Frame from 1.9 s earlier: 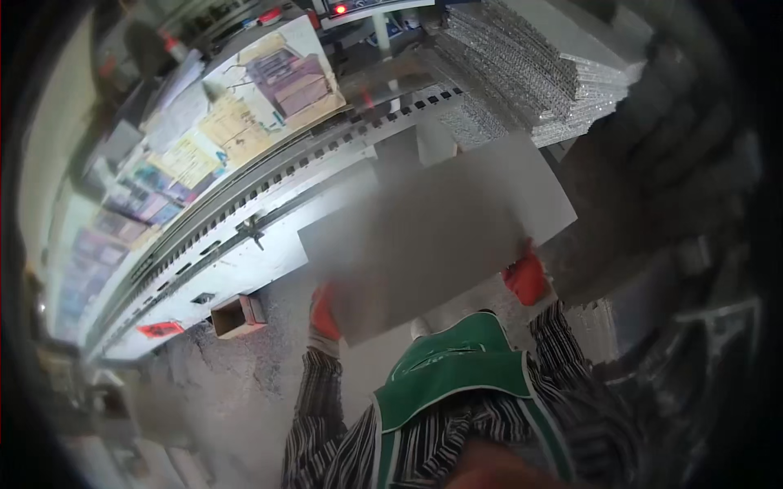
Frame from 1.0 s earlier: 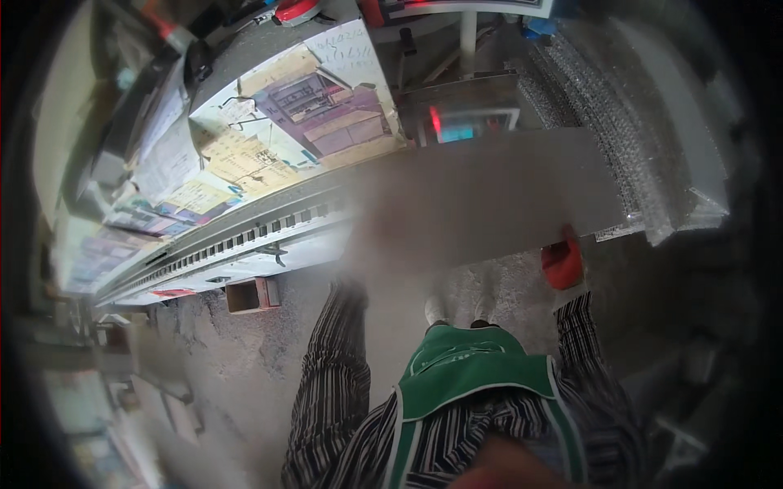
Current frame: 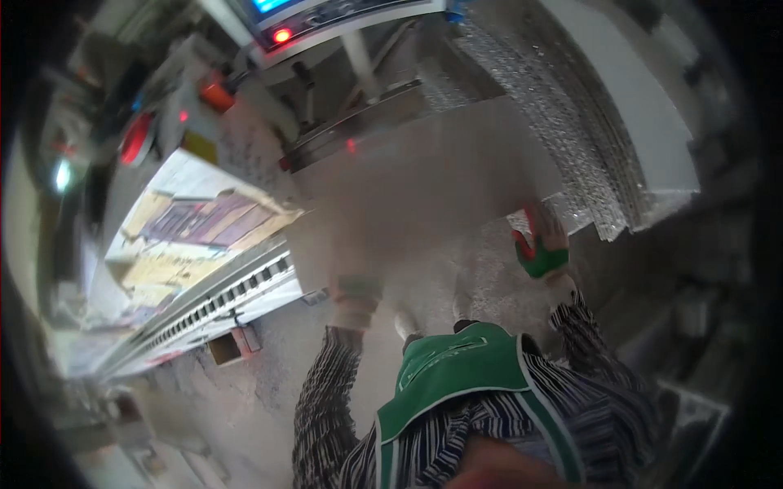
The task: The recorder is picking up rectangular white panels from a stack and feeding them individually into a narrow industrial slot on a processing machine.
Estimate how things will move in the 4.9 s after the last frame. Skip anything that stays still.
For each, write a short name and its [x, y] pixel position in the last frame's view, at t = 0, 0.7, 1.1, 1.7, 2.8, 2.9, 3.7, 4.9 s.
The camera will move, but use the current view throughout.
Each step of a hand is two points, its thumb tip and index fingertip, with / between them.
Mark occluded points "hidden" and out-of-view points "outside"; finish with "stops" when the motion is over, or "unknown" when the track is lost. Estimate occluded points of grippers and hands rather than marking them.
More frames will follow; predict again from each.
light grey rectangular panel: [422, 189] [420, 165] [384, 165] [367, 168] [326, 212] [323, 213] [292, 223] [257, 281]
left hand: [375, 257]/[366, 231] [369, 261]/[352, 235] [367, 242]/[356, 215] [346, 255]/[334, 229] [301, 300]/[283, 272] [307, 304]/[288, 275] [298, 289]/[307, 287] [243, 307]/[250, 321]
right hand: [518, 234]/[530, 208] [503, 187]/[496, 164] [497, 177]/[484, 151] [480, 191]/[464, 166] [385, 228]/[371, 205] [381, 230]/[367, 207] [344, 230]/[330, 218] [479, 272]/[482, 248]

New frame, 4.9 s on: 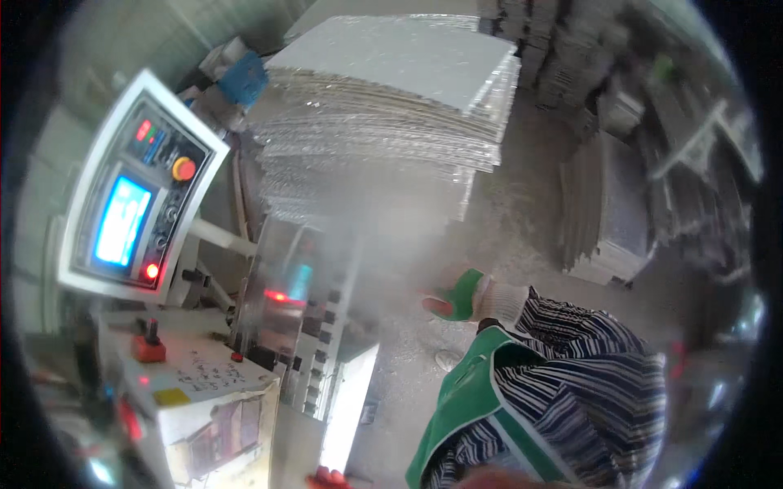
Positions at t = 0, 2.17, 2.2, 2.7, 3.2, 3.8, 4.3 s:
light grey rectangular panel: [297, 450] hidden hidden hidden hidden outside outside
dark grey rectangular panel: [625, 196] [602, 203] [605, 204] [613, 175] [562, 245] [444, 351] [367, 324]
left hand: [307, 475]/[322, 481] [566, 255]/[560, 260] [568, 255]/[562, 260] [558, 233]/[551, 228] [420, 309]/[413, 297] [414, 448]/[409, 440] [373, 415]/[373, 404]
right hand: [430, 305]/[416, 287] [600, 274]/[598, 278] [608, 273]/[603, 276] [596, 254]/[590, 255] [563, 265]/[549, 262] [484, 297]/[475, 303] [404, 256]/[394, 263]

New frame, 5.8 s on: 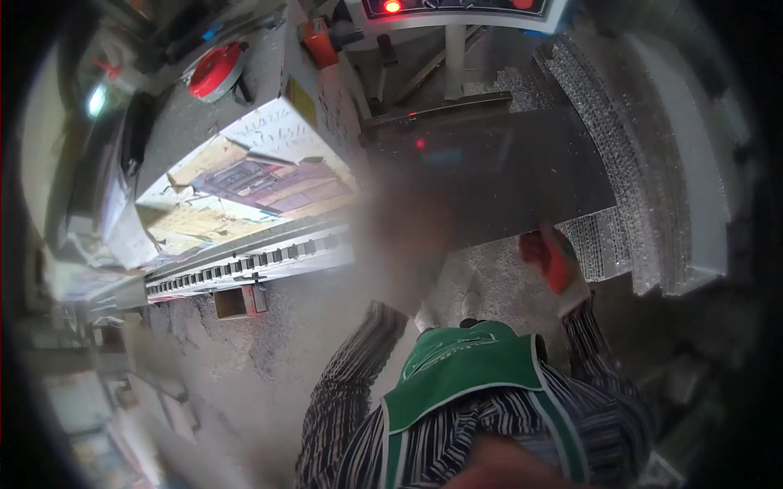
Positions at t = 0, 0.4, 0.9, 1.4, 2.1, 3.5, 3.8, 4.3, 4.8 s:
dark grey rectangular panel: [483, 183] [482, 173] [479, 173] [478, 174] [462, 178] [398, 204] [368, 210] [331, 213] [214, 258]
left hand: [445, 239]/[444, 210] [441, 239]/[439, 208] [429, 243]/[430, 212] [424, 248]/[425, 218] [408, 251]/[414, 218] [367, 311]/[356, 279] [373, 341]/[366, 317] [370, 347]/[377, 326] [421, 341]/[432, 323]
right hand: [550, 229]/[537, 223] [548, 217]/[551, 182] [550, 222]/[544, 185] [552, 215]/[544, 188] [537, 219]/[529, 192] [426, 235]/[415, 212] [389, 239]/[379, 218] [350, 249]/[342, 215] [502, 337]/[508, 319]

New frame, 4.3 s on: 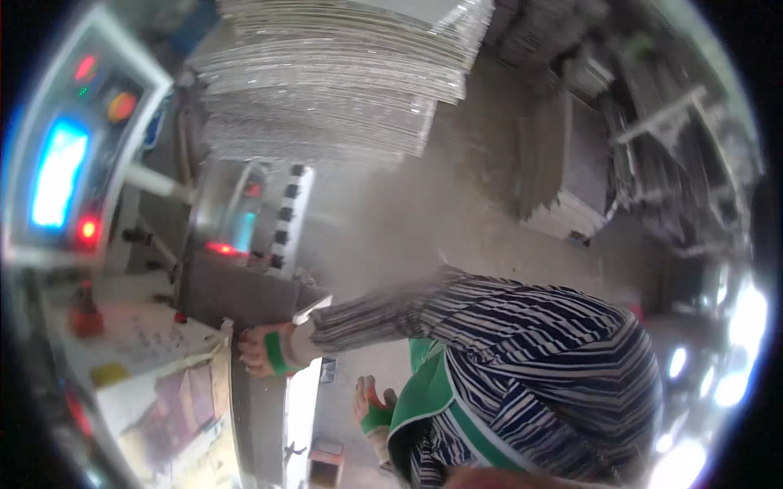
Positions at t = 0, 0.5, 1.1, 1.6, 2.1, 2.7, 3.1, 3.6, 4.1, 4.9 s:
dark grey rectangular panel: [254, 361] [248, 475] stops
dark grey rectangular panel: [590, 153] [590, 153] [577, 149] [576, 145] [620, 129] [598, 194] [496, 304] [357, 305] [268, 292] [231, 232]
left hand: [388, 390]/[370, 375] [406, 341]/[394, 324] [487, 218]/[478, 210] [508, 202]/[501, 202] [526, 160]/[519, 158] [481, 280]/[471, 269] [394, 366]/[390, 357] [335, 372]/[335, 356] [279, 337]/[282, 324] [300, 269]/[274, 253]
right hand: [283, 367]/[250, 359] [435, 268]/[421, 253] [560, 205]/[566, 208] [559, 214]/[556, 216] [590, 174]/[581, 173] [525, 249]/[515, 245] [500, 244]/[482, 244] [414, 222]/[398, 223] [339, 184]/[329, 185] [315, 174]/[306, 174]

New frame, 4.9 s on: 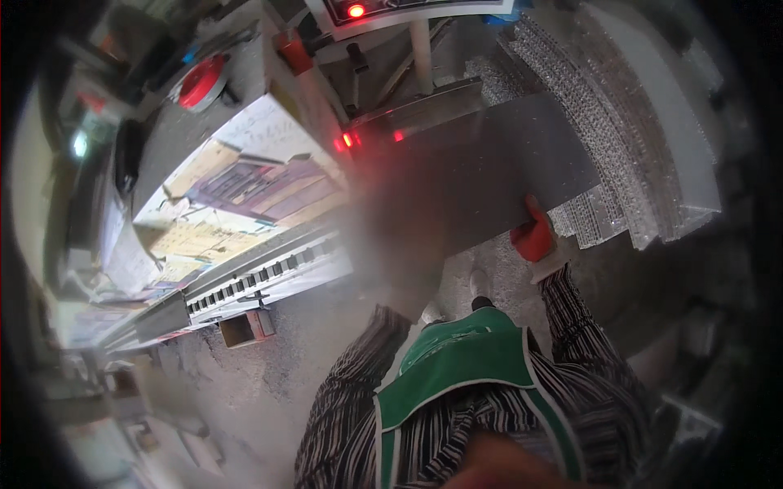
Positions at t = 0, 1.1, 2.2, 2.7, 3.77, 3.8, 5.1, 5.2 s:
dark grey rectangular panel: [471, 181] [465, 184] [441, 155] [444, 164] [421, 170] [419, 172] [342, 222] [341, 219]
left hand: [445, 247]/[444, 215] [439, 263]/[439, 227] [436, 222]/[432, 194] [441, 209]/[436, 184] [368, 256]/[369, 228] [365, 257]/[366, 229] [407, 340]/[396, 319] [408, 348]/[400, 325]
right hand: [534, 198]/[525, 188] [539, 200]/[534, 178] [535, 183]/[524, 161] [534, 168]/[526, 155] [487, 195]/[475, 176] [484, 196]/[471, 177] [383, 218]/[370, 204] [369, 228]/[357, 212]

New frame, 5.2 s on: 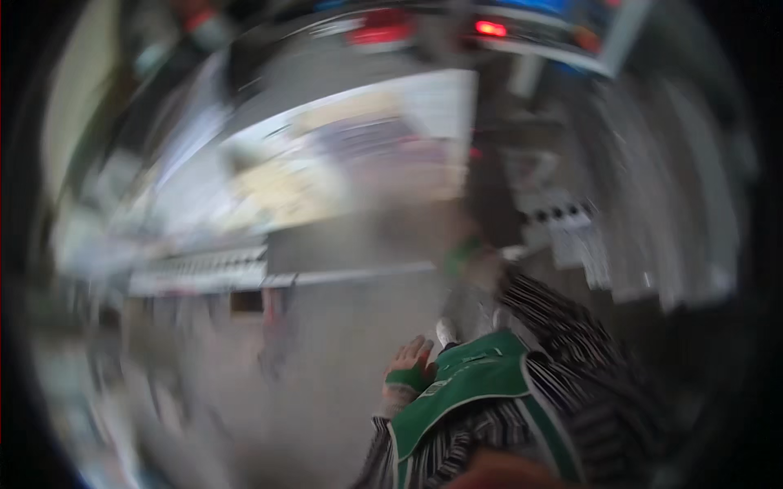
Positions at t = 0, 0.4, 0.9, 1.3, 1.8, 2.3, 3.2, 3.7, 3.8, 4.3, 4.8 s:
dark grey rectangular panel: [398, 232] [361, 232] hidden hidden hidden hidden [259, 165] stops
off-white rectangular panel: hidden [632, 416] [632, 416] [637, 398] [643, 412] [625, 412] [539, 283] [516, 191] [503, 186] [505, 153] [512, 139]
left hand: [433, 369]/[430, 346] [431, 369]/[440, 348] [511, 363]/[520, 351] [571, 353]/[568, 349] [588, 363]/[587, 361] [569, 276]/[558, 273] [398, 291]/[400, 282] [398, 228]/[404, 225] [404, 213]/[409, 211] [426, 194]/[413, 170] [459, 207]/[467, 181]
right hand: [425, 247]/[416, 230] [405, 283]/[400, 258] [583, 402]/[581, 402] [582, 415]/[582, 424] [577, 420]/[567, 420] [570, 409]/[574, 405] [549, 333]/[544, 320] [560, 256]/[556, 246] [556, 242]/[551, 232] [557, 221]/[552, 214] [548, 210]/[543, 202]

